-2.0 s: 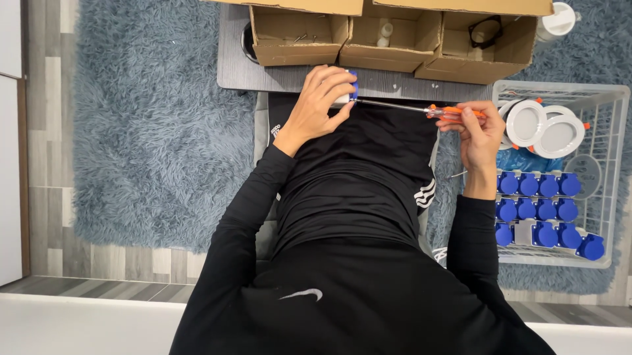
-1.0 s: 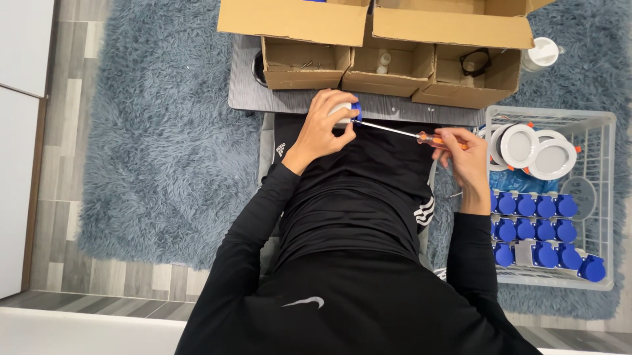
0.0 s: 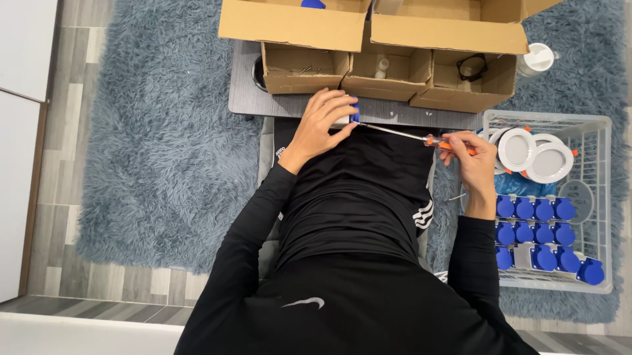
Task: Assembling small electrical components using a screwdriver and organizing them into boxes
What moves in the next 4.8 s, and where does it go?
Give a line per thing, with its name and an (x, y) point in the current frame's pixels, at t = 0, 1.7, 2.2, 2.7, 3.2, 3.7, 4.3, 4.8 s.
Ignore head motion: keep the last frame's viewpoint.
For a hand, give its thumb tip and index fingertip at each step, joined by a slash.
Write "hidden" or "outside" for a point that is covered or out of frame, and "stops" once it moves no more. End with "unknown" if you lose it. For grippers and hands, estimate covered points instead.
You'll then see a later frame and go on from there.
orange-handled screwdriver: (417, 138) (363, 154) (363, 154) (363, 154) (363, 154) (363, 154) (363, 154) (356, 156)
blue and black socket insert: (354, 113) (356, 109) (347, 106) (348, 104) (354, 138) (362, 132) (324, 118) (325, 113)
left hand: (357, 123)/(358, 111) (355, 131)/(363, 104) (350, 128)/(356, 101) (355, 126)/(357, 103) (373, 160)/(358, 135) (376, 151)/(363, 128) (324, 117)/(322, 106) (303, 106)/(325, 96)

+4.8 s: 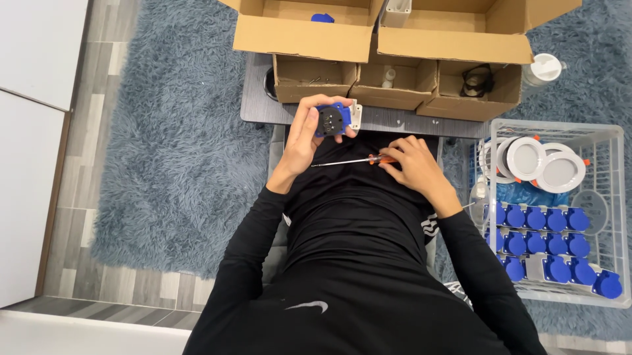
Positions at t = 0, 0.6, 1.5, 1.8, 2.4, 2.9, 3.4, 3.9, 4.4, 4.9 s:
orange-handled screwdriver: (362, 161) (394, 164) (389, 155) (388, 157) (384, 168) (378, 175) (375, 173) stops
blue and black socket insert: (333, 119) (323, 121) (329, 127) (326, 128) (327, 136) (322, 134) (320, 131) stops
left hand: (312, 113)/(333, 104) (309, 113)/(331, 109) (339, 119)/(340, 117) (338, 118)/(338, 120) (345, 123)/(341, 132) (343, 119)/(337, 131) (342, 117)/(335, 129) stops
right hand: (383, 167)/(383, 153) (413, 180)/(411, 167) (407, 168)/(410, 158) (407, 169)/(411, 158) (399, 184)/(399, 173) (393, 186)/(385, 181) (389, 185)/(382, 178) (384, 185)/(381, 178) (387, 184)/(379, 179) (381, 184)/(381, 172)

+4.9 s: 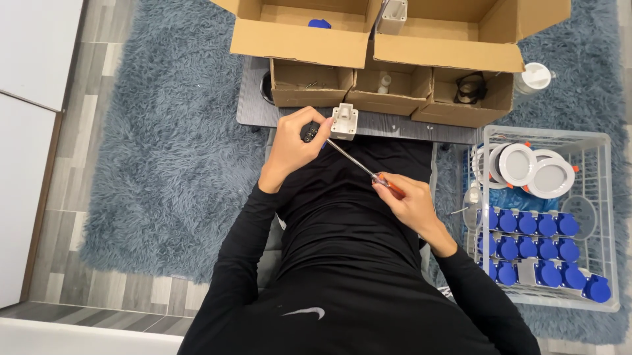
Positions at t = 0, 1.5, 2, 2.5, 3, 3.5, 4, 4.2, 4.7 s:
orange-handled screwdriver: (367, 172) (365, 177) (363, 174) (363, 172) (362, 175) (360, 177) (361, 169) (360, 166) (384, 170)
blue and black socket insert: (311, 132) (313, 131) (310, 128) (311, 126) (311, 127) (311, 129) (308, 122) (327, 133) (364, 165)
left hand: (333, 119)/(327, 131) (334, 117)/(328, 128) (331, 114)/(325, 127) (331, 112)/(324, 123) (332, 113)/(324, 125) (331, 115)/(325, 127) (329, 126)/(316, 108) (346, 146)/(340, 114) (362, 147)/(378, 151)
right hand: (375, 187)/(375, 176) (377, 186)/(366, 184) (371, 186)/(368, 177) (374, 187)/(370, 178) (373, 187)/(370, 183) (375, 188)/(364, 193) (370, 182)/(371, 169) (371, 176)/(372, 165) (355, 183)/(375, 144)

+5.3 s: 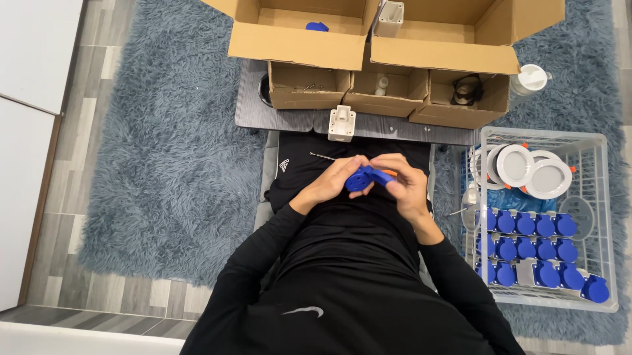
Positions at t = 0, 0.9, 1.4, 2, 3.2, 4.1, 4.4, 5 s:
blue and black socket insert: (361, 178) (360, 170) (360, 178) (360, 169) (362, 163) hidden hidden hidden
left hand: (359, 157)/(373, 179) (364, 170)/(373, 153) (358, 177)/(375, 164) (359, 179)/(370, 154) (365, 180)/(367, 142) (324, 49)/(316, 28) (317, 71)/(317, 65) (344, 135)/(332, 101)
right hand: (385, 184)/(374, 164) (353, 188)/(371, 150) (396, 159)/(368, 167) (386, 162)/(369, 172) (371, 170)/(375, 147) (388, 155)/(392, 142) (394, 141)/(402, 126) (383, 132)/(383, 134)

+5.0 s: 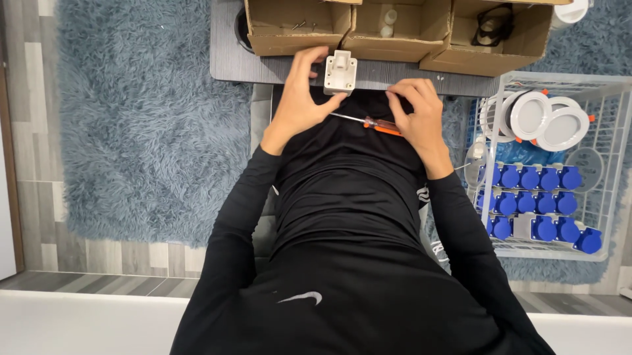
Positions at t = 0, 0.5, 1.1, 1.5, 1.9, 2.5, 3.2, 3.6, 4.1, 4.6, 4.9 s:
white socket housing: (340, 74) (346, 78) (352, 88) (356, 92) (357, 93) (358, 93) (359, 93) (361, 91) stops
left hand: (342, 94)/(327, 50) (358, 96)/(345, 54) (366, 114)/(349, 68) (364, 113)/(360, 71) (367, 111)/(362, 72) (368, 109)/(363, 74) (369, 108)/(364, 72) (371, 106)/(366, 70) (367, 103)/(364, 74) (371, 105)/(366, 72) (370, 108)/(364, 72)
right hand: (390, 89)/(389, 91) (362, 82)/(359, 82) (359, 83)/(355, 81) (360, 82)/(358, 80) (361, 84)/(357, 80) (361, 86)/(356, 85) (362, 85)/(358, 84) (359, 85)/(357, 84) (363, 81)/(358, 80) (361, 81)/(358, 80) (382, 75)/(379, 68)

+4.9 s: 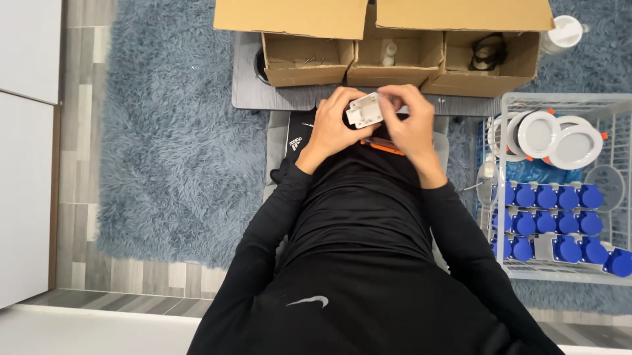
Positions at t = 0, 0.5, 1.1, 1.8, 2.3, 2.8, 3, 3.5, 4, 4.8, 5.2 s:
right hand: (382, 98)/(379, 92) (395, 94)/(391, 93) (370, 97)/(364, 97) (368, 98)/(363, 99) (370, 96)/(363, 98) (371, 96)/(365, 97) (370, 97)/(366, 99) (371, 96)/(365, 97) (371, 97)/(365, 97) (371, 95)/(365, 96) (380, 93)/(374, 92)

